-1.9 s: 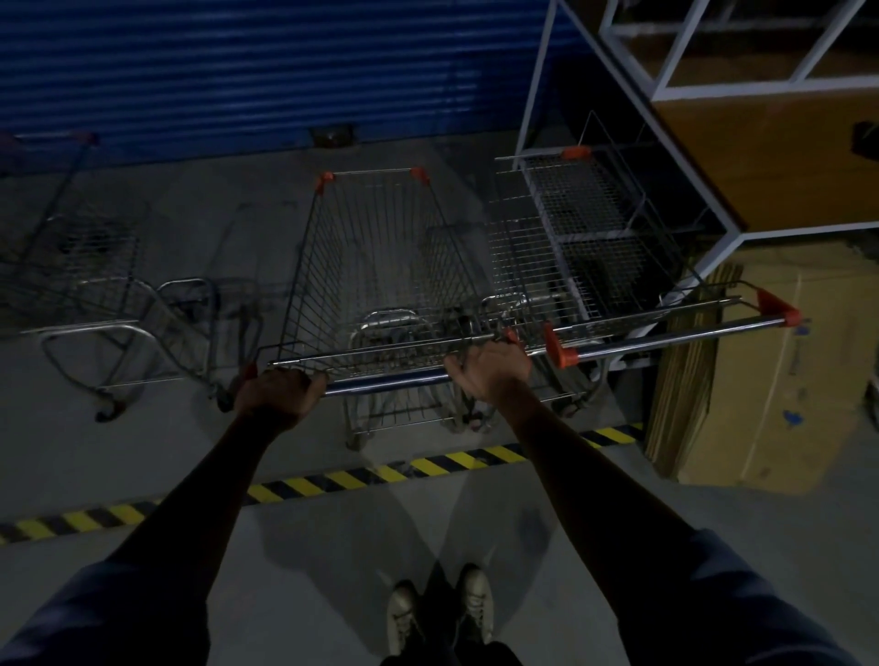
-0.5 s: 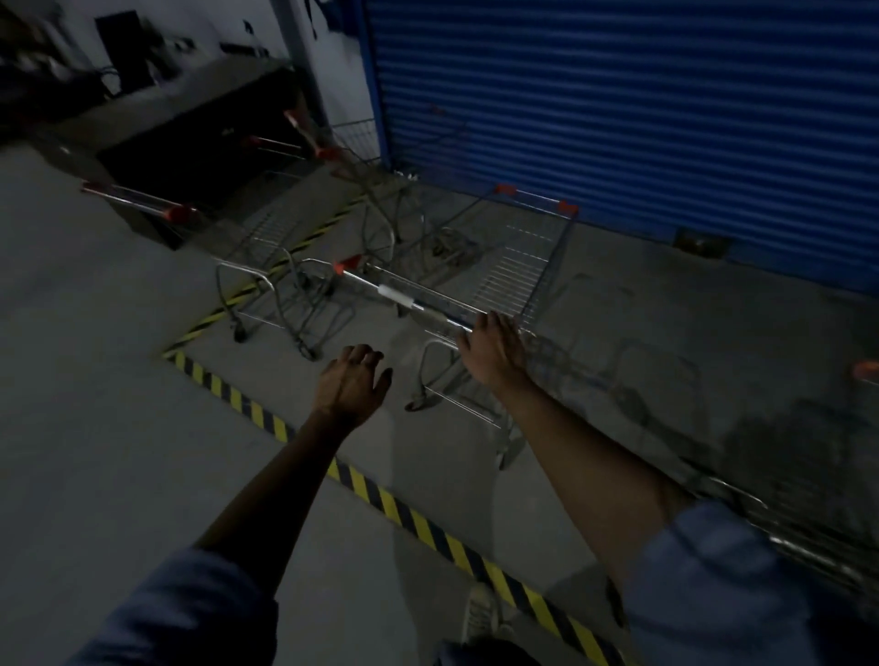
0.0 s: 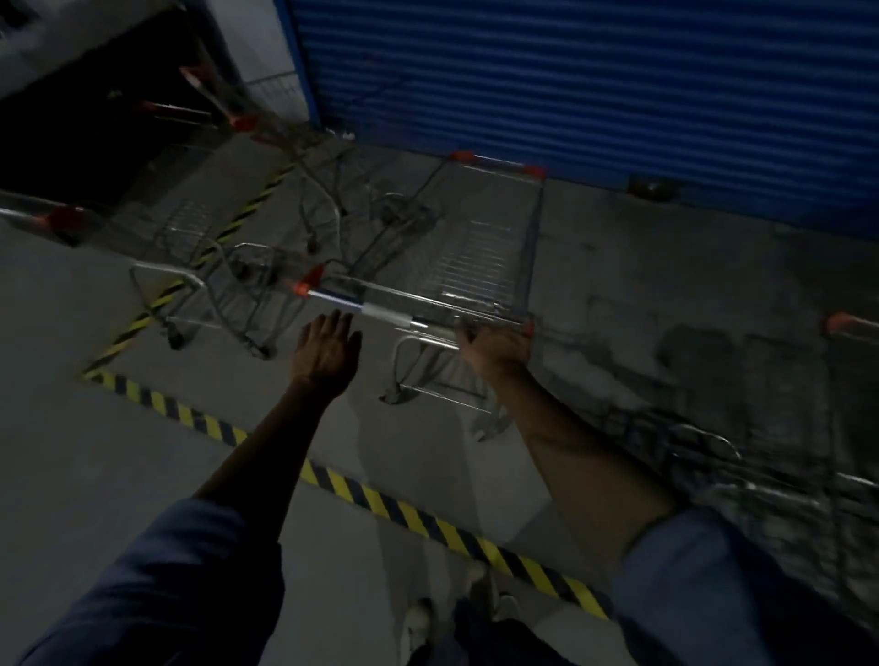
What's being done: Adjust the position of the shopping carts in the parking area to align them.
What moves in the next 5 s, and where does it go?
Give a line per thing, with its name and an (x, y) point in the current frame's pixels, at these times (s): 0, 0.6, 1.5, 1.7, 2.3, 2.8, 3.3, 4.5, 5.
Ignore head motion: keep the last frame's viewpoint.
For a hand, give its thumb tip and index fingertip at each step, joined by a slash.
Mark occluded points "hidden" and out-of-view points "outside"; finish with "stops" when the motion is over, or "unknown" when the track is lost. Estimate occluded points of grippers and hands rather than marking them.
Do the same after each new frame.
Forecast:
wire shopping cart with white handle label: (460, 261) (512, 341) (618, 452) (611, 455) (610, 445) (600, 434) (598, 429) (589, 416) (586, 407)
left hand: (357, 332)/(346, 315) (411, 410)/(403, 421) (483, 552)/(481, 531) (506, 574)/(493, 553) (506, 571)/(499, 535) (477, 562)/(476, 541) (480, 580)/(488, 540) (470, 545)/(481, 527) (480, 545)/(483, 521)
right hand: (461, 326)/(482, 349) (594, 449)/(603, 461) outside/(721, 656) outside outside/(722, 659) (717, 664)/(714, 665) outside/(709, 662) outside/(707, 665) outside/(707, 655)

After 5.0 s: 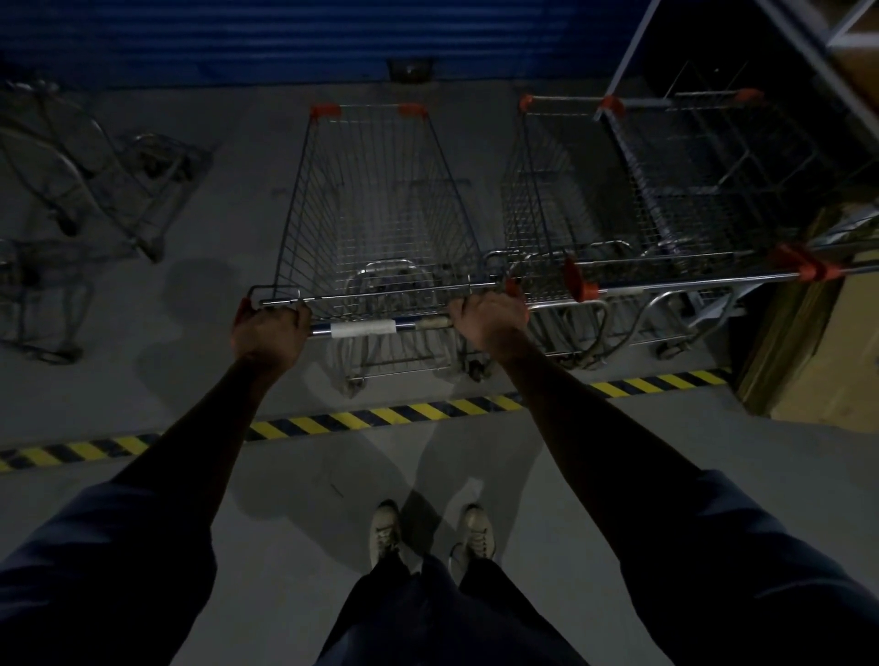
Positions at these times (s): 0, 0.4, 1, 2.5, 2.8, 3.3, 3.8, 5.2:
wire shopping cart with white handle label: (375, 227) (374, 222) (371, 217) (382, 226) (401, 223) stops
wire shopping cart with one orange corner and white label: (62, 124) (62, 124) (62, 124) (62, 124) (62, 124) (62, 124) (62, 124) outside
right hand: (468, 310)/(470, 310) (465, 302)/(467, 301) (459, 286)/(468, 300) (467, 297)/(471, 296) (393, 270)/(418, 266) (48, 287)/(106, 265) outside outside

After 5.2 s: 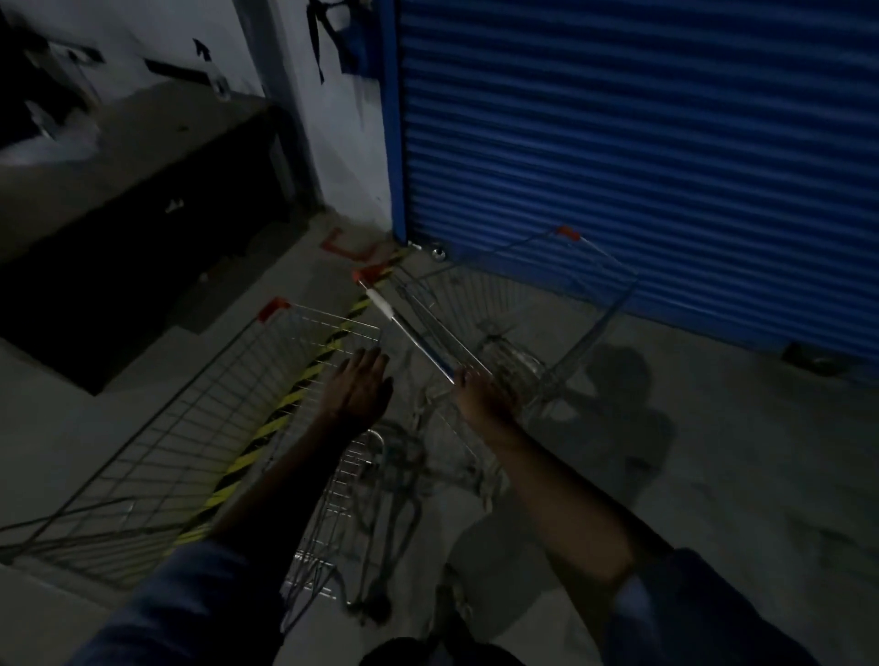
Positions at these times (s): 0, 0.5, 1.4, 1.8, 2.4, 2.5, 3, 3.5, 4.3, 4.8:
wire shopping cart with one orange corner and white label: (494, 316) (541, 336) (677, 448) (719, 551) outside outside outside outside outside outside
left hand: (389, 380)/(382, 361) (459, 362)/(450, 361) (593, 581)/(585, 546) unknown
right hand: (458, 368)/(468, 391) (578, 412)/(586, 428) (847, 653)/(856, 657) unknown

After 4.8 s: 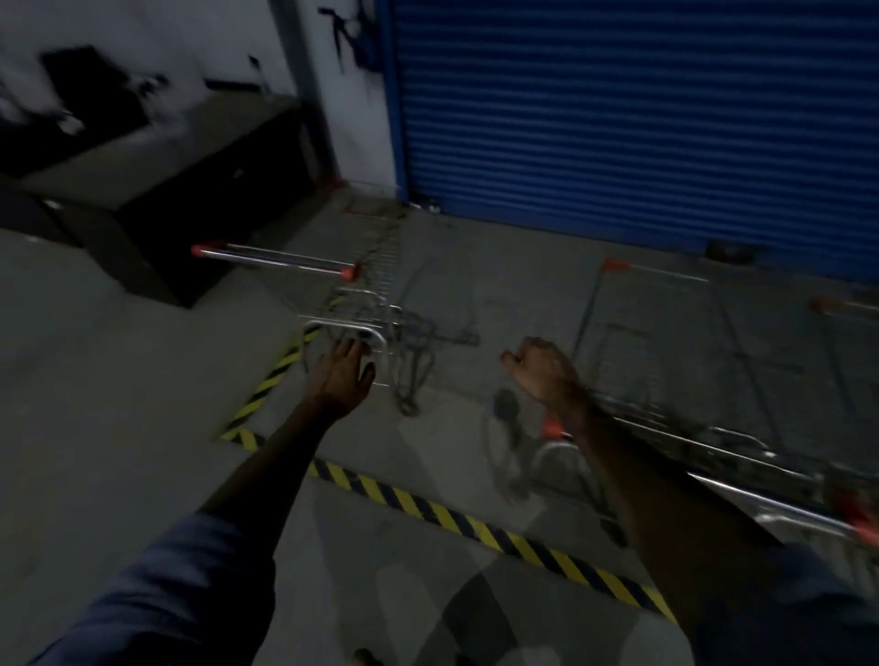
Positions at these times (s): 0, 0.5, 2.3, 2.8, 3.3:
wire shopping cart with one orange corner and plain handle: (330, 268) (330, 268) (437, 300) (464, 322) (468, 337)
left hand: (372, 364)/(364, 359) (198, 317)/(196, 314) (344, 317)/(330, 308) (354, 354)/(344, 340) (345, 387)/(336, 376)
right hand: (504, 355)/(523, 367) (293, 282)/(321, 283) (444, 334)/(457, 348) (457, 369)/(470, 393) (455, 404)/(469, 419)

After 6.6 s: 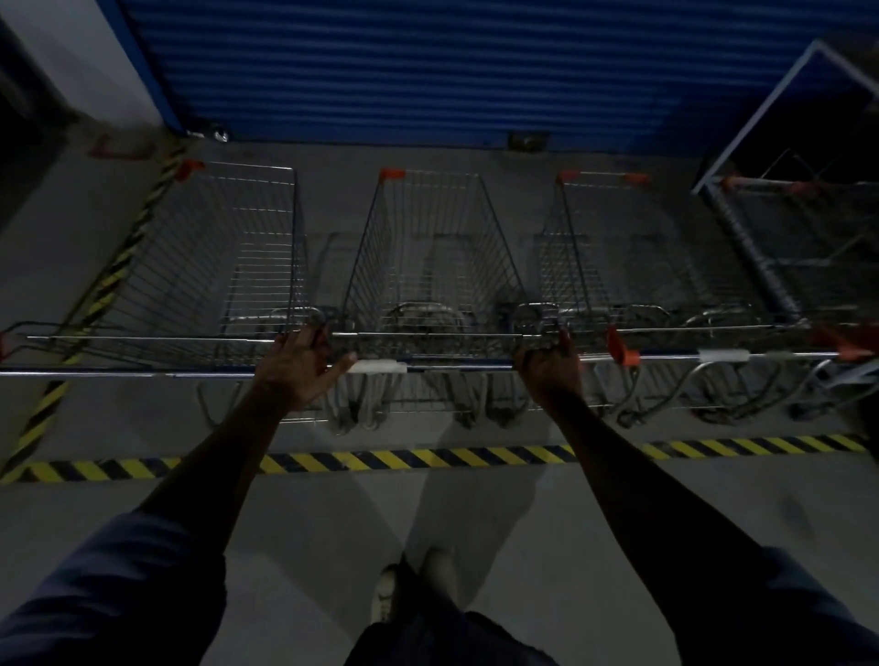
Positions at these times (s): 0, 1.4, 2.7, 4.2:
wire shopping cart with one orange corner and white label: (433, 282) (436, 279) (436, 287) (402, 280)
wire shopping cart with one orange corner and plain handle: (213, 282) (195, 279) (184, 282) (469, 279)
left hand: (352, 358)/(339, 353) (337, 369)/(322, 338) (338, 369)/(320, 334) (662, 364)/(641, 348)
right hand: (534, 345)/(537, 333) (523, 341)/(533, 359) (522, 352)/(532, 355) (783, 350)/(784, 343)

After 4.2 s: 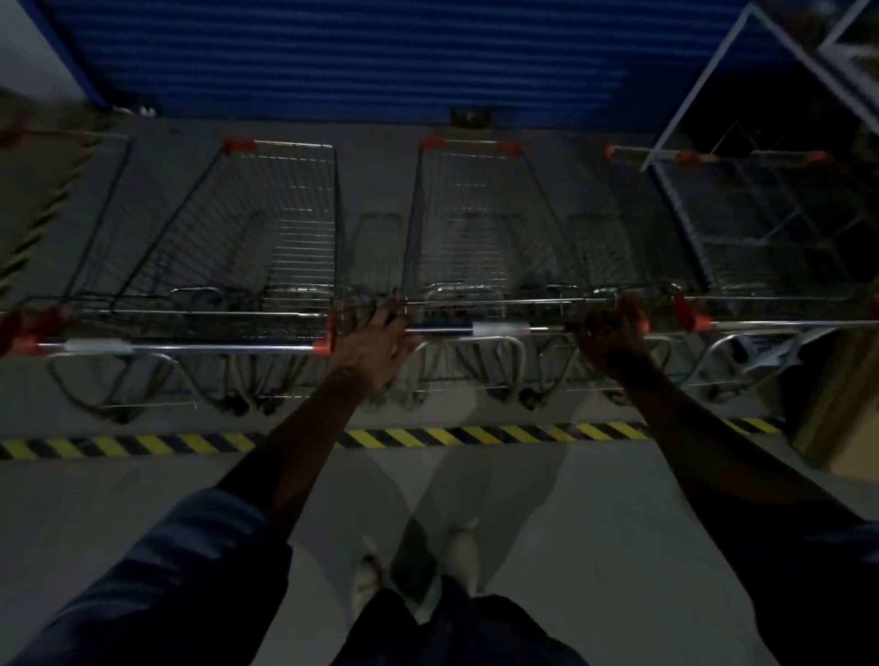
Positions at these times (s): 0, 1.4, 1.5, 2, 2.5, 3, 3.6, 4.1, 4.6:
wire shopping cart with orange corners: (700, 254) (700, 254) (700, 254) (700, 254) (676, 260) (642, 259) (625, 260) stops
wire shopping cart with white handle label: (488, 250) (469, 257) stops
left hand: (415, 338)/(410, 321) (385, 352)/(382, 335) (387, 351)/(381, 336) (573, 310)/(565, 294) (758, 330)/(720, 316) (693, 334)/(681, 314) (664, 345)/(663, 328) (678, 343)/(668, 324) (725, 321)/(694, 312)
right hand: (571, 323)/(588, 317) (560, 332)/(583, 336) (563, 332)/(584, 328) (758, 324)/(760, 322) unknown

